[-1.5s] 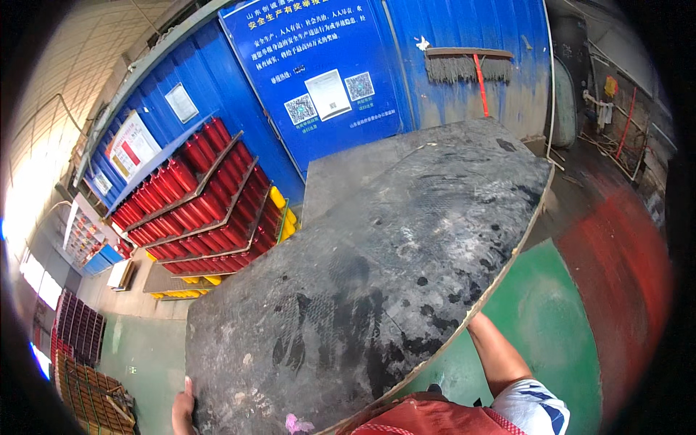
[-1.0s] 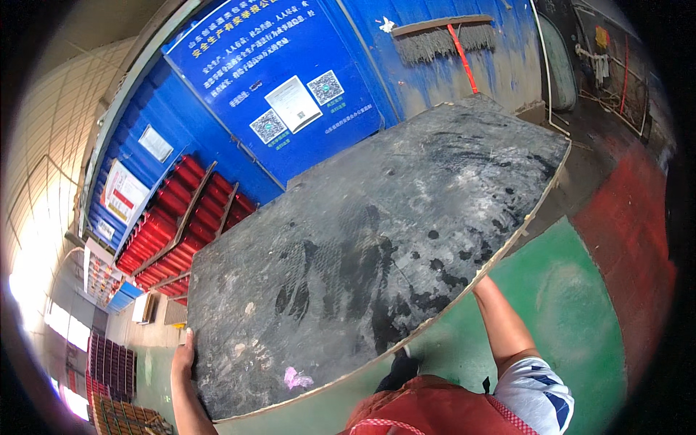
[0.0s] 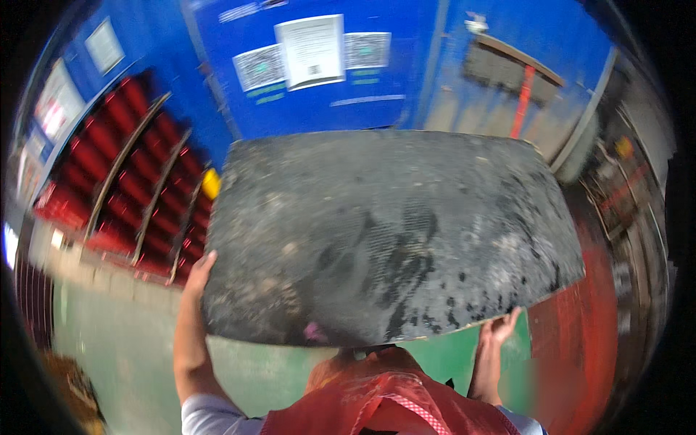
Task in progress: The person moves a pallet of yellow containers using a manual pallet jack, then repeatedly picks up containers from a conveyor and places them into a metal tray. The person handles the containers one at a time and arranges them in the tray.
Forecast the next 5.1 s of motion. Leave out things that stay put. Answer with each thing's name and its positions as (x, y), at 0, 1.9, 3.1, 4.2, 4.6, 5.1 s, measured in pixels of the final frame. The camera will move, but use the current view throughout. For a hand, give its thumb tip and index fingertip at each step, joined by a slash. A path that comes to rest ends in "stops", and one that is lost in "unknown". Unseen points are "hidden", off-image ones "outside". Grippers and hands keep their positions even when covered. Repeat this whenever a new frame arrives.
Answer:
left hand: (211, 251)/(218, 255) (122, 373)/(130, 375) outside unknown
right hand: (523, 310)/(511, 304) (183, 284)/(191, 283) unknown

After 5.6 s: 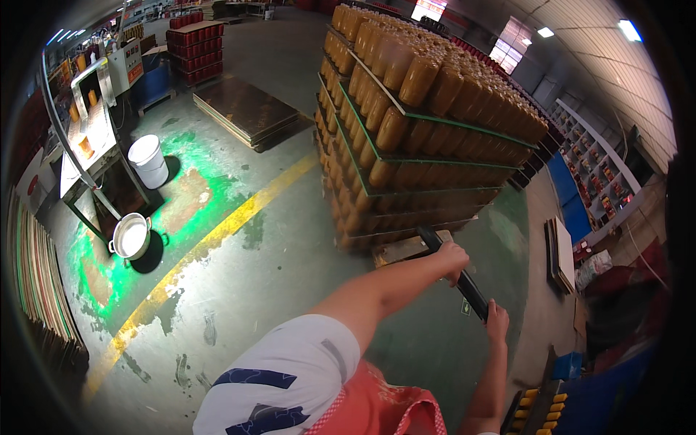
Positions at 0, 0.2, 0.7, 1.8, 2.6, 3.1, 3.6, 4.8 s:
manual pallet jack with black handle: (435, 256) (428, 260) (402, 273) (354, 312) (309, 355) (288, 393) (253, 419) outside
pallet of stacked yellow bottles: (419, 136) (420, 141) (418, 174) (310, 274) outside hidden hidden hidden
left hand: (448, 287)/(453, 270) (438, 297)/(444, 281) (412, 341)/(417, 325) outside/(298, 428) outside unknown
right hand: (495, 300)/(488, 314) (488, 312)/(480, 326) (470, 355)/(463, 362) outside outside unknown

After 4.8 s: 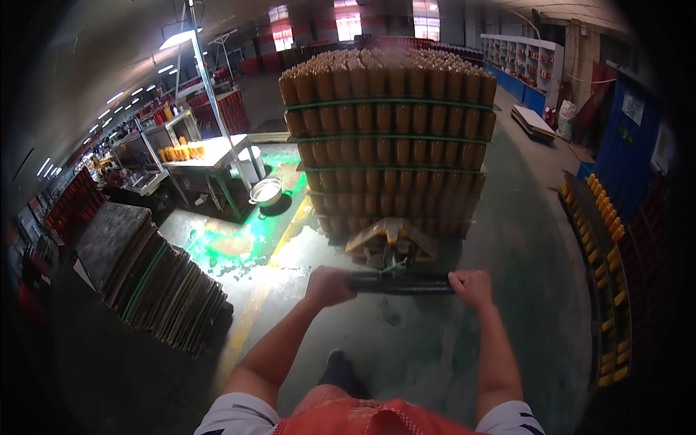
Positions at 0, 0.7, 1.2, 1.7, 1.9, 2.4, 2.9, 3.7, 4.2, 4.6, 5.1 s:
manual pallet jack with black handle: (394, 259) (419, 317) (451, 291) (409, 258) (406, 269) (403, 293) (385, 299) (367, 248) (380, 266) (394, 288) (410, 296)
pallet of stacked yellow bottles: (389, 147) (422, 170) (446, 158) (388, 136) (372, 131) (368, 143) (362, 135) (371, 122) (350, 128) (330, 145) (318, 171)
left hand: (354, 291)/(347, 283) (340, 331)/(335, 316) (357, 223)/(349, 215) (366, 235)/(356, 218) (373, 237)/(363, 221) (362, 261)/(349, 242) (339, 227)/(328, 219) (367, 187)/(358, 181) (386, 182)/(379, 177) (401, 184)/(394, 176) (405, 175)/(398, 171)
right hand: (449, 275)/(456, 285) (494, 319)/(498, 313) (510, 213)/(521, 205) (525, 223)/(527, 208) (533, 224)/(537, 215) (539, 247)/(546, 240) (519, 305)/(534, 315) (476, 357)/(477, 366) (487, 341)/(494, 344) (526, 343)/(542, 332) (541, 307)/(557, 295)

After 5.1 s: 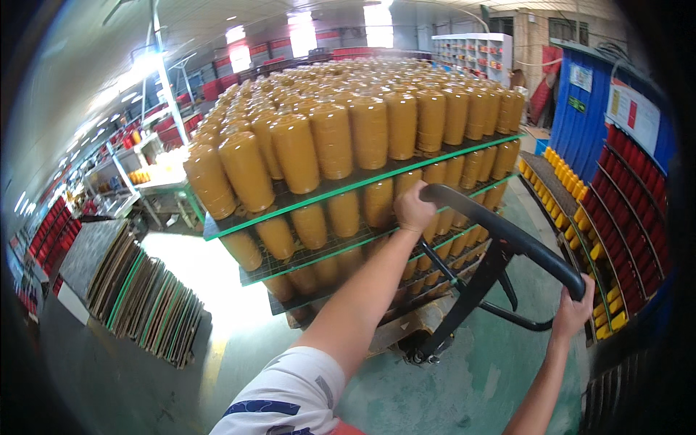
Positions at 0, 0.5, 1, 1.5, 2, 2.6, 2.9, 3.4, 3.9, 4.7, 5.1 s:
manual pallet jack with black handle: (462, 304) (480, 281) (477, 245) (480, 231) (480, 212) (471, 187) (469, 176) (460, 164) (450, 154) (446, 144) (445, 142)
pallet of stacked yellow bottles: (353, 196) (365, 186) (357, 162) (367, 168) (372, 164) (373, 153) (399, 136) (398, 132) (385, 127) (402, 111) (407, 110)
left hand: (439, 194)/(431, 190) (451, 185)/(441, 180) (448, 161)/(440, 160) (437, 152)/(430, 154) (436, 146)/(428, 150) (428, 138)/(421, 140) (413, 139)/(409, 141) (406, 137)/(404, 138) (408, 141)/(407, 142) (448, 142)/(449, 146) (456, 144)/(458, 148)
right hand: (569, 290)/(581, 278) (572, 254)/(580, 247) (562, 208)/(566, 201) (543, 185)/(546, 178) (532, 173)/(534, 167) (511, 151)/(513, 145) (493, 142)/(495, 135) (475, 131)/(478, 126) (456, 123)/(457, 119) (412, 119)/(412, 115) (403, 120)/(402, 118)

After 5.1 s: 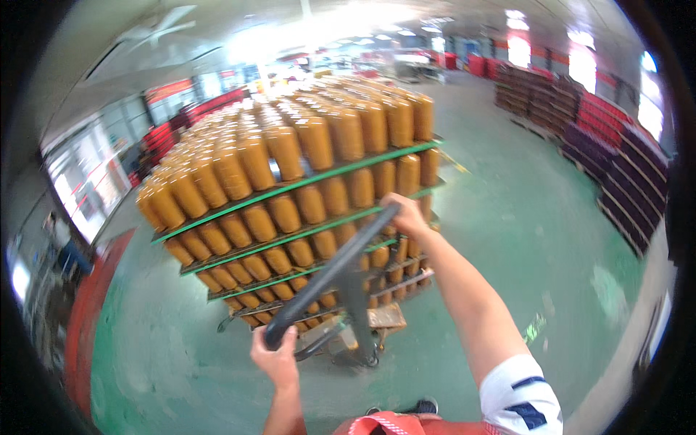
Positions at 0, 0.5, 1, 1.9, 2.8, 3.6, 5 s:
manual pallet jack with black handle: (357, 315) (432, 312) (413, 313) (280, 366) (330, 298) (298, 343) (295, 315)
pallet of stacked yellow bottles: (299, 207) (372, 195) (355, 200) (250, 242) (305, 197) (263, 222) (306, 204)
left hand: (290, 329)/(278, 333) (293, 346)/(284, 345) (278, 349)/(275, 355) (228, 303)/(223, 305) (247, 349)/(240, 350) (239, 328)/(231, 330) (237, 328)/(231, 328)
right hand: (383, 217)/(384, 212) (366, 220)/(369, 214) (365, 228)/(370, 218) (363, 313)/(384, 307) (366, 237)/(368, 227) (397, 260)/(398, 252) (392, 261)/(397, 260)

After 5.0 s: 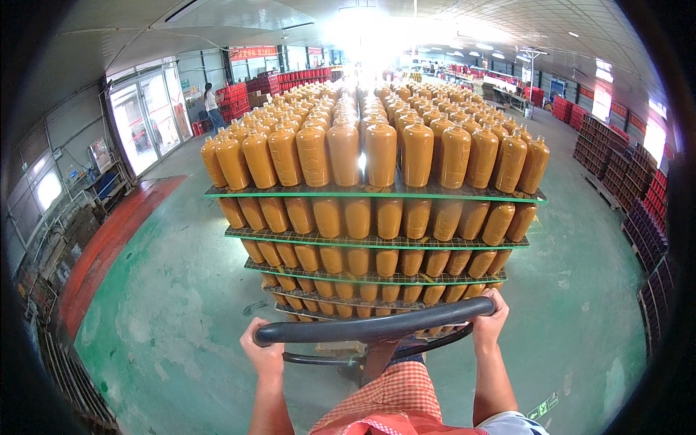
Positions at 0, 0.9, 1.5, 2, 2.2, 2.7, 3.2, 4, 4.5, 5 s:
manual pallet jack with black handle: (375, 357) (377, 355) (378, 357) (378, 352) (380, 349) (434, 326) (526, 322) hidden hidden hidden
left hand: (279, 333)/(273, 333) (276, 331)/(265, 333) (270, 332)/(259, 332) (265, 331)/(256, 332) (264, 328)/(254, 333) (238, 338)/(228, 336) (368, 382)/(365, 387) (539, 212)/(538, 216) (493, 123)/(489, 118) (460, 94)/(456, 85)
right hand: (472, 307)/(479, 307) (469, 301)/(480, 306) (469, 303)/(479, 308) (468, 303)/(480, 307) (465, 302)/(479, 306) (452, 344)/(464, 333) (526, 318)/(518, 303) (589, 295)/(589, 299) (528, 187)/(526, 185) (456, 95)/(453, 85)

